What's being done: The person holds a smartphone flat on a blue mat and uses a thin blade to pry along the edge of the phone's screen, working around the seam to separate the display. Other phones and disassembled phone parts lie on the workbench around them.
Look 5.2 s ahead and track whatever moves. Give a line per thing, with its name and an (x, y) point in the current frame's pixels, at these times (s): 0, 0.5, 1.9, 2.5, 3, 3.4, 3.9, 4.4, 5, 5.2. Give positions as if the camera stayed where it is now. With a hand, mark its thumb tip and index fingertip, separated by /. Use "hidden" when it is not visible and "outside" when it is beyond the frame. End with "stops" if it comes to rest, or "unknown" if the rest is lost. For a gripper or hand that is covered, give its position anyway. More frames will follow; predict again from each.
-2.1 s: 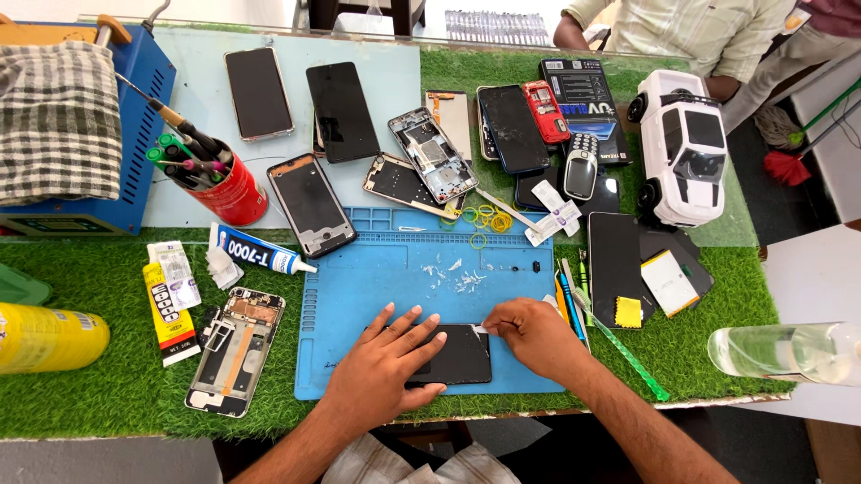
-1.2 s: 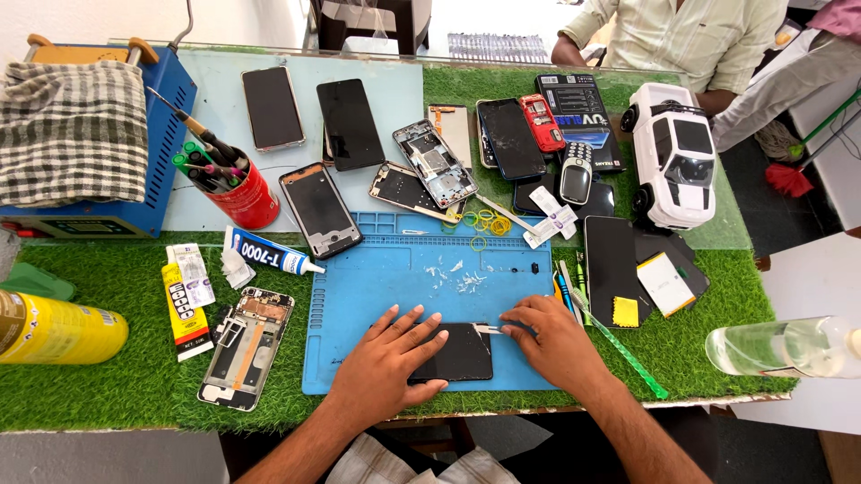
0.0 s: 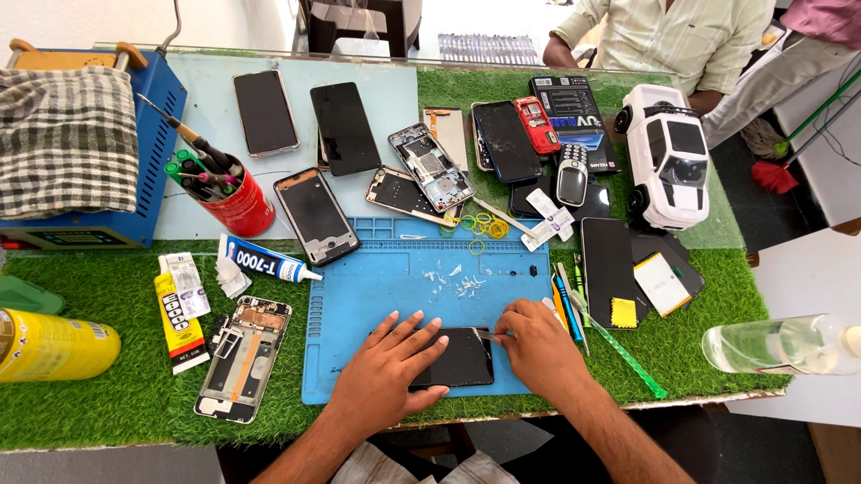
small thin metal blade: (488, 335) (486, 337) (493, 350) (495, 354) (493, 349) (490, 341) (490, 333) (485, 333) stops
left hand: (445, 393)/(443, 341) (445, 393)/(443, 342) (445, 393)/(443, 342) (446, 394)/(443, 342) (446, 394)/(444, 343) (451, 404)/(442, 341) (423, 370)/(412, 357) (434, 410)/(419, 323) (436, 405)/(423, 329) (436, 402)/(422, 327)
right hand: (500, 338)/(501, 335) (500, 342)/(501, 339) (509, 355)/(496, 348) (505, 363)/(496, 342) (503, 354)/(503, 351) (505, 346)/(505, 345) (505, 338)/(506, 336) (499, 333)/(503, 336) (496, 335)/(498, 334) (492, 334)/(496, 333)

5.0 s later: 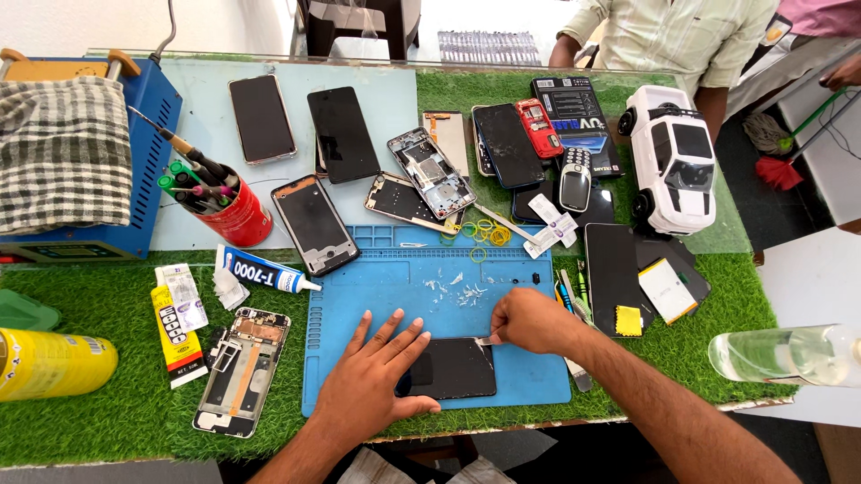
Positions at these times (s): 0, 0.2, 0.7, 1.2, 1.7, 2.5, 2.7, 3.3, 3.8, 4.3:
small thin metal blade: (484, 342) (483, 341) (483, 346) (491, 348) (494, 360) (487, 352) stops
right hand: (498, 340)/(501, 340) (494, 340)/(498, 338) (491, 355)/(497, 354) (499, 360)/(502, 353) (507, 367)/(506, 363) (500, 357)/(498, 351) (499, 364)/(497, 353) (499, 364)/(497, 360) (496, 367)/(496, 368) (492, 361)/(491, 361)

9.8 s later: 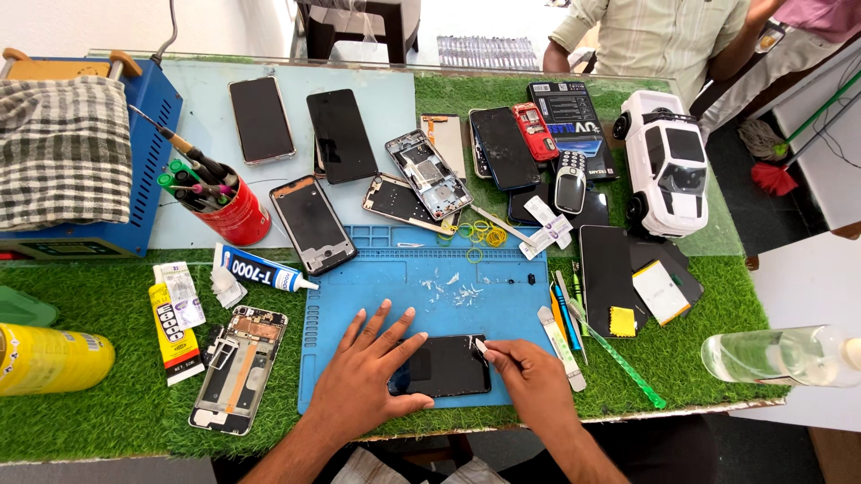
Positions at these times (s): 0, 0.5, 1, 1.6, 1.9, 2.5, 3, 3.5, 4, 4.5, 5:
right hand: (490, 355)/(488, 346) (486, 339)/(486, 333) (484, 340)/(482, 338) (488, 353)/(486, 341) (494, 338)/(483, 330) stops

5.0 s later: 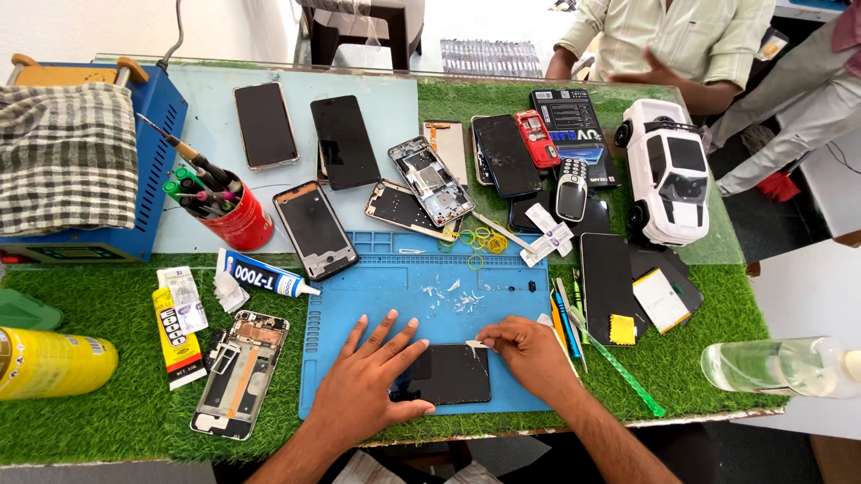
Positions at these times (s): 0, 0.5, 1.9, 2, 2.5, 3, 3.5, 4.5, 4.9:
right hand: (492, 340)/(481, 339) (490, 341)/(478, 338) (493, 362)/(489, 353) (492, 362)/(488, 353) (475, 372)/(479, 363) (484, 358)/(482, 358) (479, 355)/(477, 360) (474, 351)/(471, 356) (492, 367)/(489, 350)

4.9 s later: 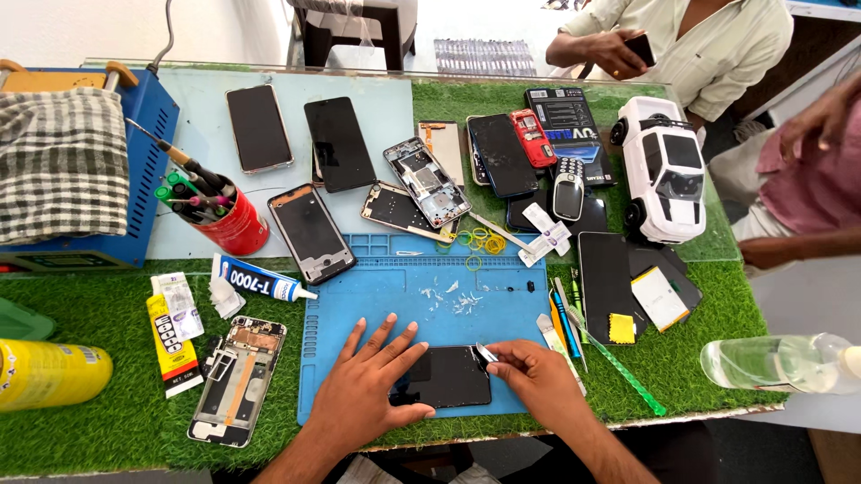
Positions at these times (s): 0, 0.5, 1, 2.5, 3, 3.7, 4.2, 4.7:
small thin metal blade: (487, 355) (476, 356) (470, 350) (466, 346) (503, 355) outside (818, 482) hidden
left hand: (433, 416)/(420, 346) (432, 417)/(420, 346) (430, 415)/(419, 344) (427, 412)/(415, 341) (424, 414)/(415, 341) (419, 412)/(411, 340) (409, 412)/(403, 343) (429, 412)/(417, 343)
right hand: (491, 368)/(488, 351) (505, 382)/(488, 357) (492, 369)/(479, 349) (492, 367)/(477, 346) (513, 369)/(512, 360) (847, 414)/(856, 411) (839, 470)/(839, 465) (511, 374)/(508, 362)

